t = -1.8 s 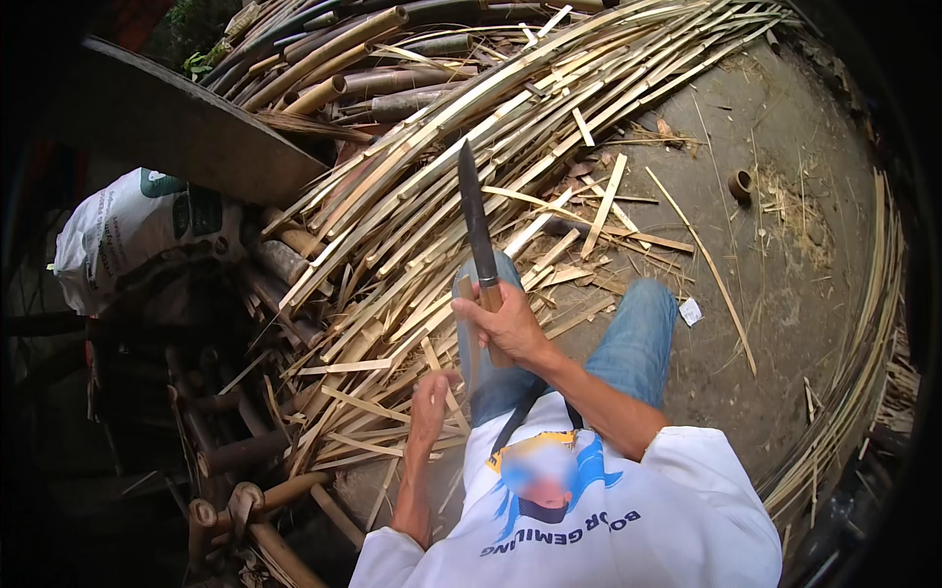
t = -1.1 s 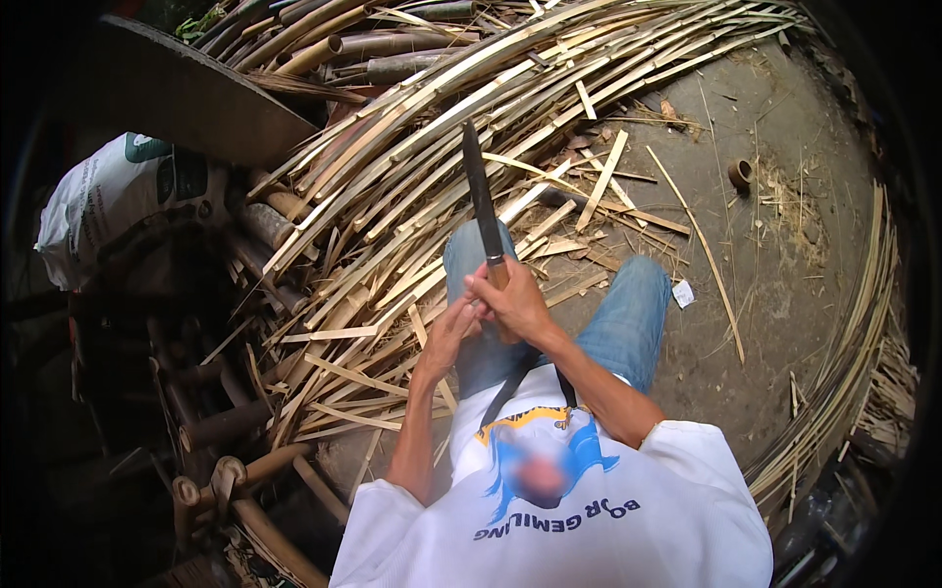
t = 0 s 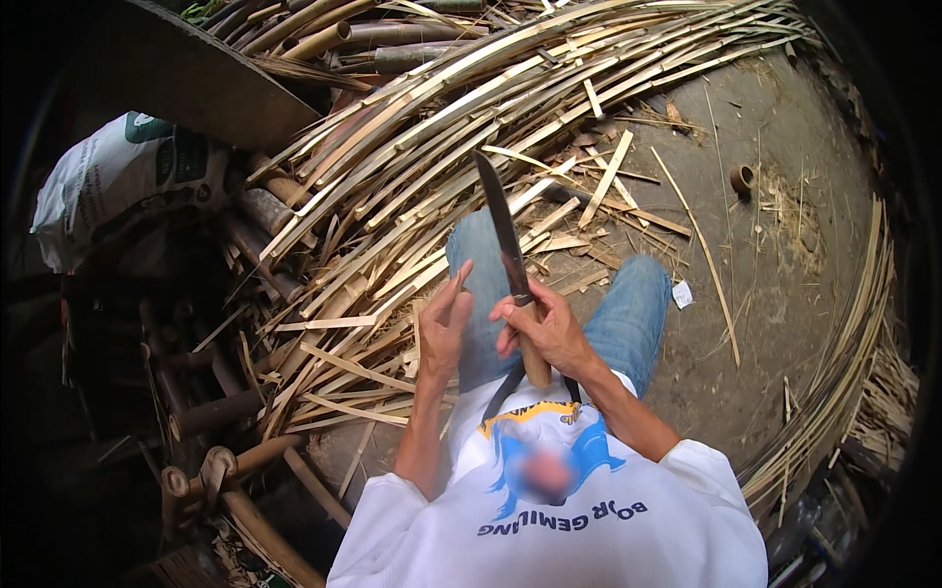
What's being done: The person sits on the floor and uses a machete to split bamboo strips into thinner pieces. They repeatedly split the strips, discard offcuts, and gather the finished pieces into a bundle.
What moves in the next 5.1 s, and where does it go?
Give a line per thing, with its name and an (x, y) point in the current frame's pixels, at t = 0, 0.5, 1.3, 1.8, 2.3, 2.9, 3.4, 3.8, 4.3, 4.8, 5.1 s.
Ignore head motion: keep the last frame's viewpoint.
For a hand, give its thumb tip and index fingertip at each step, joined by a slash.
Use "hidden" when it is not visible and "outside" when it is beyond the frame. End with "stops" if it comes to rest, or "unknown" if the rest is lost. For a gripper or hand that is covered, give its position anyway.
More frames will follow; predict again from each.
machete with wooden handle: (512, 265) (488, 278) (490, 272) (502, 267) (522, 262) (521, 268) (529, 252) (549, 253) (585, 243) (588, 263) (559, 267)
flat bamboo strip: (461, 279) (468, 296) (474, 294) (480, 289) (488, 280) (490, 282) (487, 280) (491, 279) (464, 277) (495, 279) (494, 280)
left hand: (462, 292)/(467, 269) (461, 283)/(484, 291) (465, 281)/(486, 294) (473, 275)/(494, 287) (480, 272)/(497, 287) (487, 276)/(502, 292) (501, 259)/(491, 286) (497, 249)/(495, 278) (399, 296)/(410, 308) (407, 307)/(418, 324) (406, 303)/(414, 322)
right hand: (504, 305)/(498, 273) (507, 292)/(493, 342) (506, 291)/(494, 340) (510, 285)/(502, 333) (510, 278)/(503, 313) (508, 285)/(484, 293) (518, 270)/(502, 258) (528, 254)/(507, 284) (574, 244)/(564, 265) (590, 235)/(591, 237) (552, 233)/(529, 254)

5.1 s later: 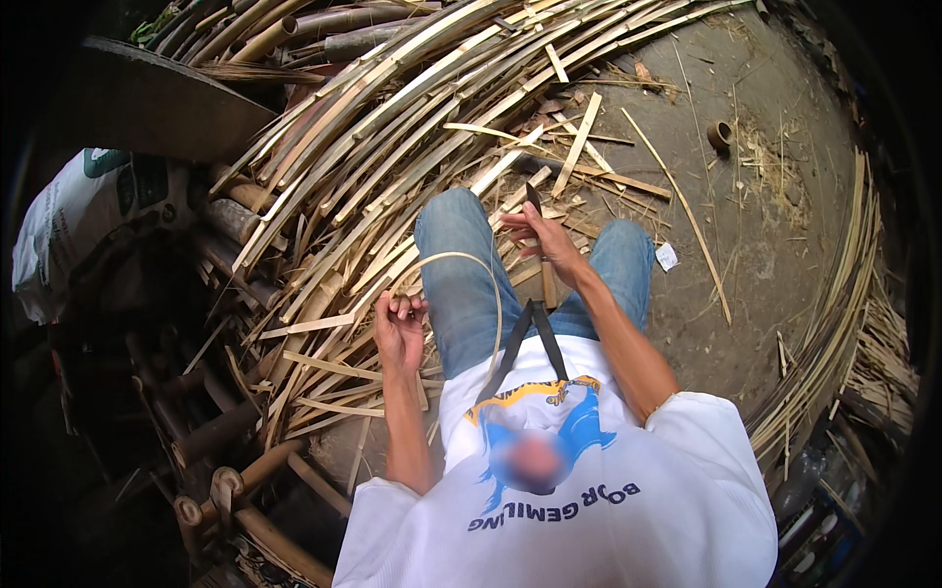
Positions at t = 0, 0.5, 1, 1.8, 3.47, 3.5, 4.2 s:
flat bamboo strip: (471, 260) (432, 225) (440, 297) (441, 341) (402, 335) (402, 332) (402, 285)
left hand: (383, 294)/(393, 312) (362, 244)/(398, 194) (408, 288)/(419, 298) (360, 332)/(385, 318) (426, 344)/(417, 323) (425, 343)/(416, 323) (410, 318)/(429, 302)
right hand: (528, 206)/(506, 229) (453, 225)/(444, 232) (451, 275)/(446, 277) (513, 249)/(508, 261) (556, 248)/(543, 263) (558, 247)/(544, 262) (606, 186)/(617, 180)

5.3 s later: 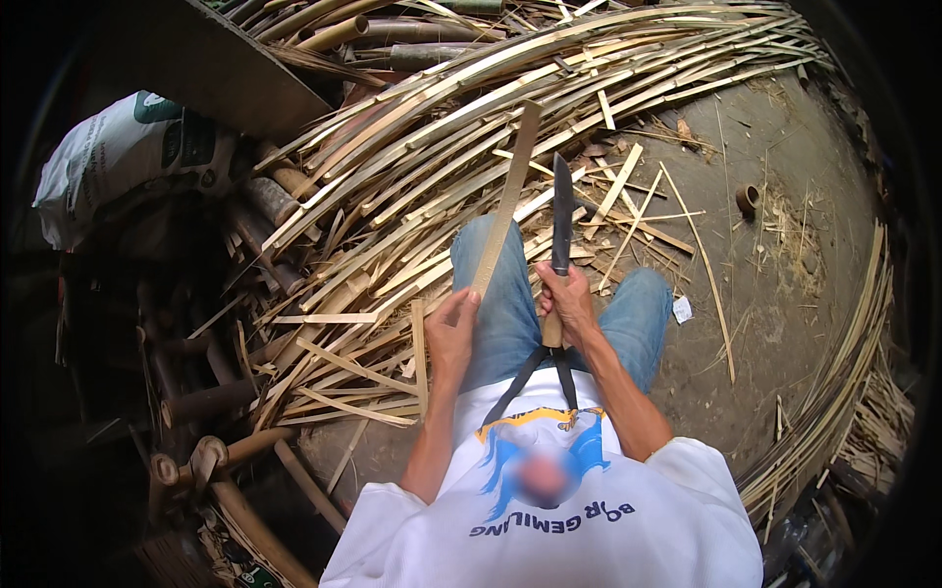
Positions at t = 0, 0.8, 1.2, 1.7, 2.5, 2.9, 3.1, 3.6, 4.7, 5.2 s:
machete with wooden handle: (561, 250) (512, 267) (537, 278) (562, 250) (552, 271) stops
flat bamboo strip: (496, 235) (493, 275) (478, 257) (474, 289) (453, 290) (476, 285) (485, 266) (487, 260) (545, 269) (597, 233)
thin bamboo sliver: hidden hidden hidden hidden hidden hidden hidden hidden (419, 225) (299, 277)
left hand: (474, 293)/(472, 288) (487, 299)/(487, 298) (462, 298)/(461, 300) (448, 340)/(444, 318) (444, 318)/(453, 316) (473, 299)/(472, 292) (482, 282)/(482, 279) (476, 281)/(472, 280) (420, 291)/(436, 310) (333, 297)/(293, 298)
right hand: (539, 268)/(541, 272) (493, 286)/(498, 292) (534, 300)/(534, 301) (547, 245)/(550, 264) (548, 276)/(564, 261) (496, 281)/(495, 271) (488, 277)/(491, 272) (480, 280)/(494, 274) (554, 228)/(539, 243) (623, 206)/(600, 215)

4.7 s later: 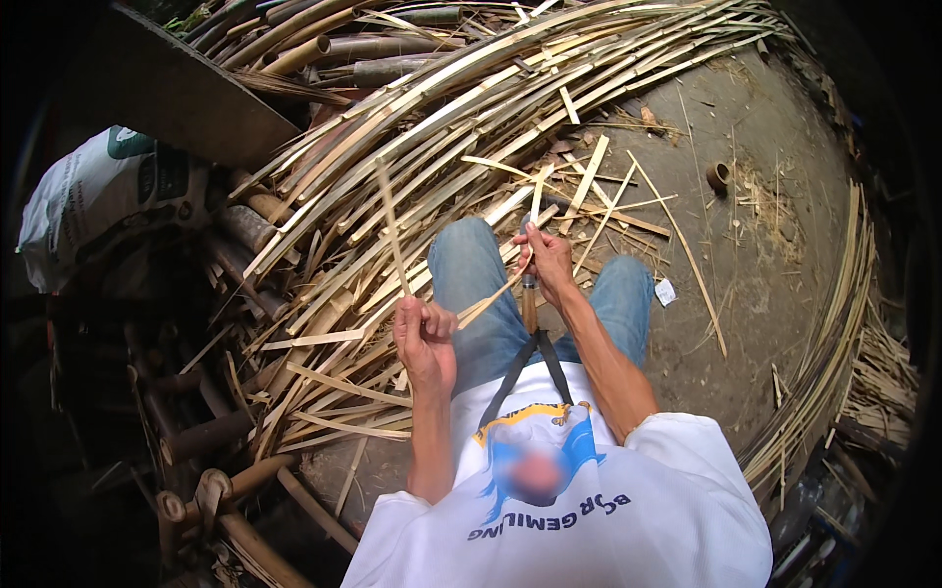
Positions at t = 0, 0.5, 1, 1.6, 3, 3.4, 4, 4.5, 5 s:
flat bamboo strip: (524, 268) (573, 225) (523, 252) (530, 260) (456, 197) stops
flat bamboo strip: (598, 188) (598, 188) (598, 188) (598, 188) (598, 188) (598, 188) (598, 188) (608, 191) (654, 229)
thin bamboo sliver: (395, 235) (282, 301) (298, 331) stops
left hand: (403, 301)/(421, 317) (319, 316)/(279, 322) (500, 295)/(490, 313) (478, 320)/(471, 335) (345, 338)/(337, 333) (480, 346)/(429, 315) (484, 341)/(435, 305) (488, 329)/(438, 297) (488, 324)/(439, 295)
right hand: (528, 225)/(515, 241) (593, 195)/(571, 207) (540, 218)/(523, 230) (550, 231)/(531, 245) (508, 222)/(505, 232) (610, 233)/(614, 230) (611, 228)/(621, 222) (647, 240)/(644, 244) (697, 279)/(695, 281)

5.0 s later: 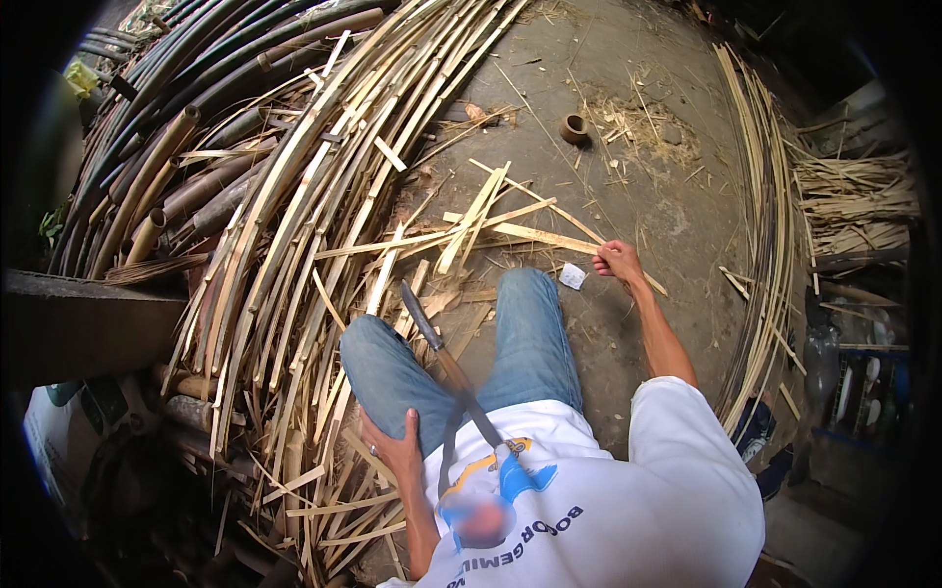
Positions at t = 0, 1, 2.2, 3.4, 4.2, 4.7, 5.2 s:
machete with wooden handle: (433, 337) (433, 337) (435, 337) (362, 403) (361, 399) stops
flat bamboo strip: (527, 232) (529, 266) (336, 404) (349, 405) (349, 402) stops
left hand: (413, 413)/(361, 408) (394, 364)/(370, 346) (312, 418)/(347, 387) (344, 400)/(369, 400) (341, 400)/(370, 404) (337, 395)/(366, 404) (343, 393)/(369, 395)
right hand: (598, 248)/(598, 251) (652, 281)/(648, 283) (434, 360)/(429, 360) (371, 404)/(396, 441) (374, 400)/(398, 441) (375, 401)/(401, 446) (370, 401)/(395, 441)

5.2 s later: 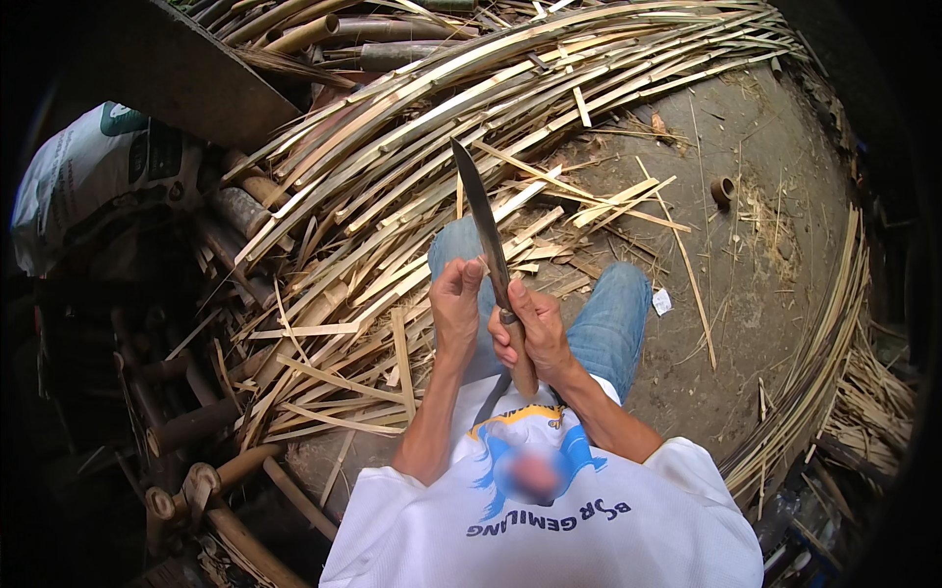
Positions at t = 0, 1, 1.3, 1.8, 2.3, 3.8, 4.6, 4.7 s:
machete with wooden handle: (496, 268) (495, 264) (498, 270) (499, 272) (492, 260) (544, 259) (537, 278) (533, 273)
flat bamboo strip: (478, 266) (477, 260) (476, 257) (480, 256) (474, 256) (470, 270) (427, 268) (426, 264)
left hand: (475, 261)/(485, 281) (474, 253)/(484, 278) (469, 251)/(483, 273) (473, 252)/(489, 274) (476, 256)/(482, 274) (442, 259)/(470, 249) (372, 240)/(396, 245) (372, 235)/(391, 243)
right hand: (520, 278)/(505, 332) (511, 270)/(502, 313) (520, 270)/(499, 305) (517, 272)/(503, 311) (504, 269)/(478, 283) (552, 251)/(533, 273) (526, 270)/(540, 249) (512, 270)/(524, 247)

